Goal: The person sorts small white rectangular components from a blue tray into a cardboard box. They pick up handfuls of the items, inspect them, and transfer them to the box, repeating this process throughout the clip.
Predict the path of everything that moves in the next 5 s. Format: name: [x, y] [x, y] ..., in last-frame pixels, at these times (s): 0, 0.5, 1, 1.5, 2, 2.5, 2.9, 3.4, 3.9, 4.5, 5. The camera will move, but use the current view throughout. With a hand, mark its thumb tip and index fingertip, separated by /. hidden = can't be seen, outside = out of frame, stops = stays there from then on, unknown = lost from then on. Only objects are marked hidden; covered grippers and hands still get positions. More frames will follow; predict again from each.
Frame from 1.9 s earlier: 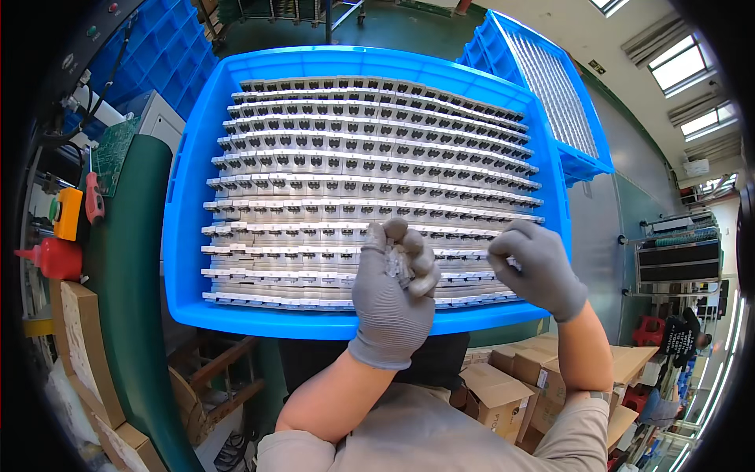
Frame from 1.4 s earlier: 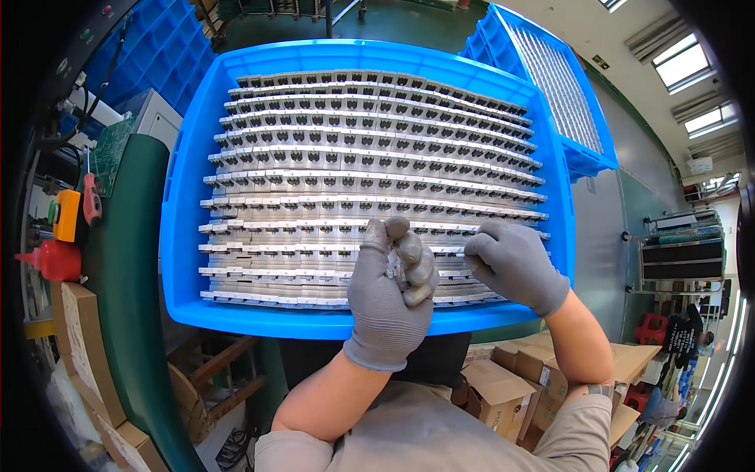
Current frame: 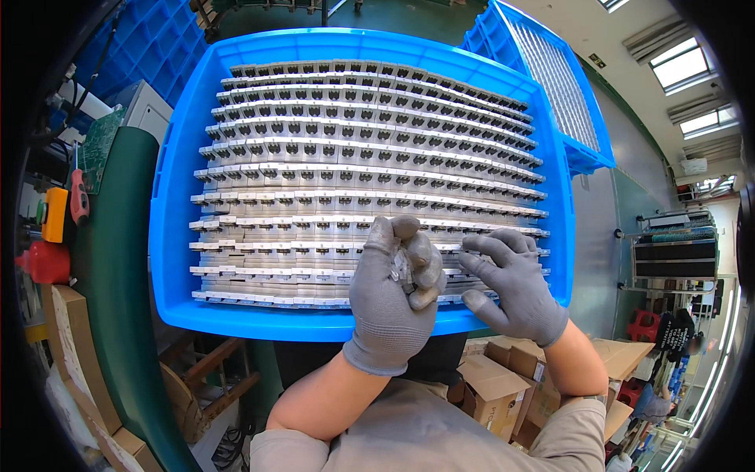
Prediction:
handful of small white plastic parts: [400, 269] [397, 267] [394, 269] [392, 264] [397, 263] [351, 267] [351, 268] [361, 263] [387, 264] [400, 265] [374, 260]
small white plastic part: hidden hidden hidden [415, 275] [425, 270] [440, 248] [446, 250] hidden hidden hidden hidden
small white plastic part: hidden hidden hidden hidden hidden hidden hidden hidden hidden [407, 287] [475, 253]
left hand: [371, 219]/[409, 221] [368, 219]/[406, 221] [364, 220]/[401, 222] [352, 225]/[389, 221] [360, 224]/[397, 217] [313, 220]/[348, 219] [312, 219]/[349, 219] [326, 218]/[361, 207] [347, 230]/[391, 217] [365, 229]/[404, 223] [345, 221]/[368, 216]
right hand: [469, 298]/[465, 258] [486, 291]/[487, 258] [476, 299]/[475, 260] [473, 289]/[476, 259] [433, 281]/[441, 271] [453, 251]/[454, 244] [461, 258]/[457, 250] [467, 265]/[462, 249] [406, 295]/[414, 282] [418, 299]/[423, 287] [471, 261]/[487, 264]

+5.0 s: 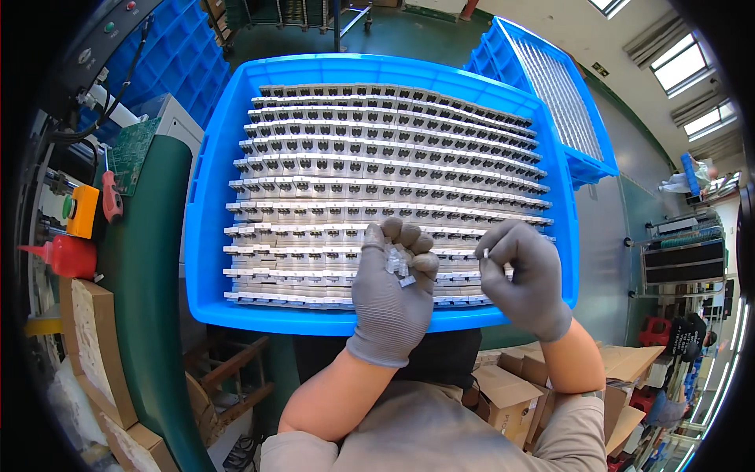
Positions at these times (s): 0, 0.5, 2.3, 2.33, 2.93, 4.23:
handful of small white plastic parts: [398, 263] [379, 260] [382, 263] [382, 262] [389, 258] [359, 257]
small white plastic part: [486, 254] [452, 253] hidden hidden hidden hidden
small white plastic part: hidden hidden [391, 283] [391, 283] [395, 288] [438, 252]
left hand: [371, 229]/[392, 223] [353, 227]/[375, 222] [346, 229]/[372, 224] [346, 229]/[373, 222] [356, 229]/[390, 217] [323, 231]/[348, 222]
right hand: [483, 262]/[497, 263] [459, 257]/[458, 249] [456, 279]/[448, 262] [450, 282]/[443, 264] [410, 295]/[412, 281] [446, 253]/[445, 246]

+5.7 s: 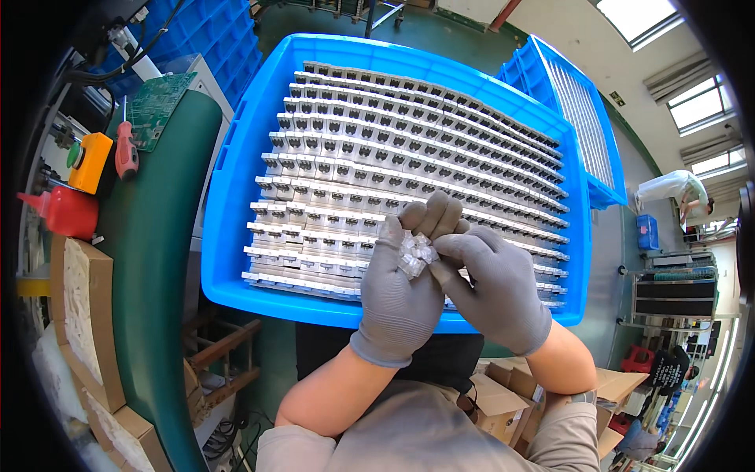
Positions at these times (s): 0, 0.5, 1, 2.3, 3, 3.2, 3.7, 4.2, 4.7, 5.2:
handful of small white plastic parts: [414, 254] [396, 252] [352, 252] [393, 261] [338, 247] [339, 246] [366, 255] [387, 262] [378, 259] [310, 245]
small white plastic part: [432, 255] [462, 246] [446, 254] hidden hidden hidden hidden hidden hidden hidden
small white plastic part: hidden hidden hidden [432, 271] [428, 251] hidden hidden hidden hidden hidden
small white plastic part: hidden hidden hidden hidden hidden hidden hidden hidden [432, 260] [412, 248]
left hand: [380, 223]/[417, 209] [364, 221]/[393, 211] [320, 217]/[350, 202] [366, 234]/[404, 227] [301, 220]/[331, 212] [302, 219]/[332, 210] [332, 225]/[364, 216] [354, 232]/[387, 222] [343, 228]/[369, 221] [278, 218]/[296, 212]
right hand: [438, 269]/[444, 250] [461, 257]/[468, 249] [458, 260]/[459, 255] [436, 280]/[444, 268] [440, 254]/[442, 250] [440, 252]/[441, 247] [427, 277]/[424, 259] [408, 275]/[413, 262] [433, 266]/[442, 258] [420, 255]/[423, 248]

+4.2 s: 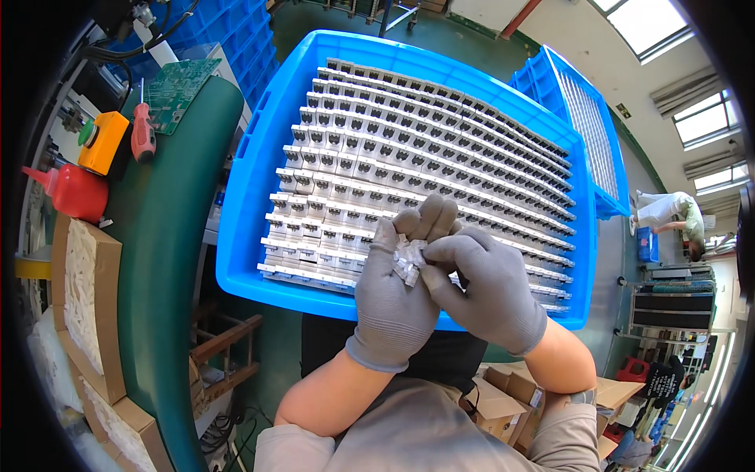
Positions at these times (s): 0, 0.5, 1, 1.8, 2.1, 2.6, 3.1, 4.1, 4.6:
handful of small white plastic parts: [408, 258] [400, 255] [334, 238] [342, 240] [384, 253] [340, 242] [320, 243] [375, 249] [360, 244]
small white plastic part: hidden [452, 258] [428, 247] hidden hidden hidden hidden hidden hidden
left hand: [376, 228]/[411, 219] [364, 223]/[393, 217] [301, 210]/[322, 204] [306, 211]/[335, 199] [347, 219]/[381, 207] [305, 211]/[327, 202] [286, 207]/[308, 197] [338, 218]/[378, 206] [323, 216]/[350, 207]
right hand: [428, 272]/[434, 259] [453, 264]/[462, 256] [436, 254]/[439, 248] [440, 262]/[437, 246] [403, 287]/[407, 273] [432, 248]/[440, 239] [418, 251]/[425, 245] [390, 284]/[396, 268] [419, 267]/[424, 259]

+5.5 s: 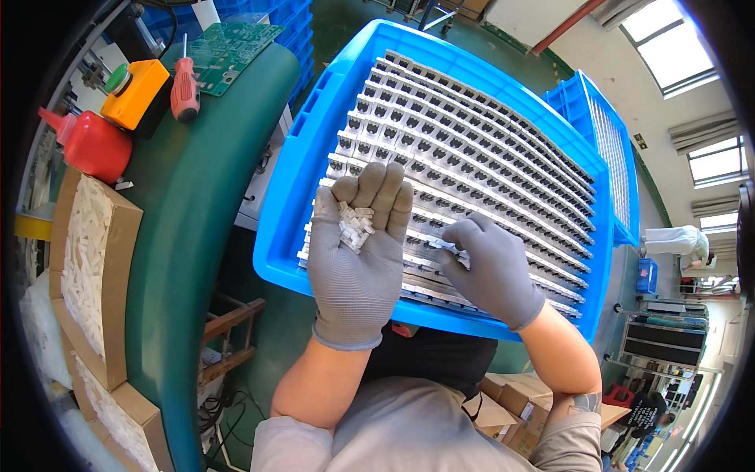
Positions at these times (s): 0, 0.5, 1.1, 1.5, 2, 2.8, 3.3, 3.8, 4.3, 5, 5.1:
handful of small white plastic parts: [355, 225] [389, 237] [454, 263] [481, 267] [497, 267] [525, 281] [540, 291] [541, 298] [523, 279] [527, 281] [528, 283]
small white plastic part: hidden hidden [468, 265] [503, 280] hidden hidden hidden hidden hidden hidden hidden
small white plastic part: hidden hidden hidden hidden hidden hidden hidden [544, 320] [578, 283] hidden hidden
left hand: [314, 194]/[346, 187] [352, 200]/[389, 192] [425, 229]/[466, 223] [455, 230]/[491, 230] [477, 229]/[507, 235] [512, 245]/[539, 255] [528, 256]/[555, 264] [531, 267]/[557, 271] [515, 245]/[536, 257] [517, 247]/[540, 261] [518, 248]/[541, 261]
right hand: [446, 251]/[450, 244] [457, 258]/[454, 240] [473, 279]/[481, 269] [502, 292]/[516, 280] [608, 282]/[611, 280] [587, 292]/[588, 290] [587, 301]/[594, 291] [547, 324]/[556, 319] [583, 288]/[587, 287] [582, 297]/[582, 287] [582, 297]/[582, 287]

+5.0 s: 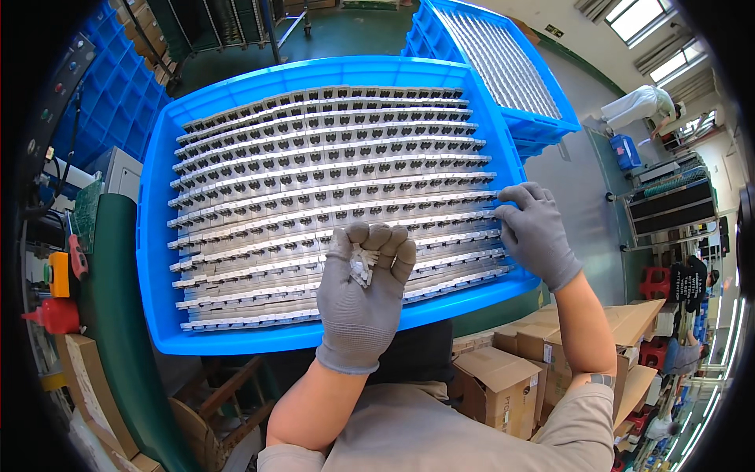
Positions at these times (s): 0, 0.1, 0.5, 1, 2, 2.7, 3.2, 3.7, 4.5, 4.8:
handful of small white plastic parts: [362, 264] [363, 266] [366, 264] [399, 271] hidden hidden [400, 235] [403, 236] [408, 245] [409, 244]
left hand: [334, 234]/[361, 236] [334, 234]/[361, 236] [335, 234]/[367, 232] [367, 235]/[408, 222] [377, 196]/[404, 209] [399, 193]/[423, 210] [393, 189]/[420, 208] [396, 190]/[425, 213] [397, 192]/[424, 231] [399, 196]/[427, 228]
right hand: [508, 227]/[501, 216] [508, 228]/[501, 216] [507, 234]/[496, 221] [414, 298]/[416, 279] [488, 219]/[485, 216] [493, 230]/[486, 223] [487, 225]/[482, 216] [496, 237]/[485, 225] [436, 236]/[427, 211] [430, 239]/[425, 218]

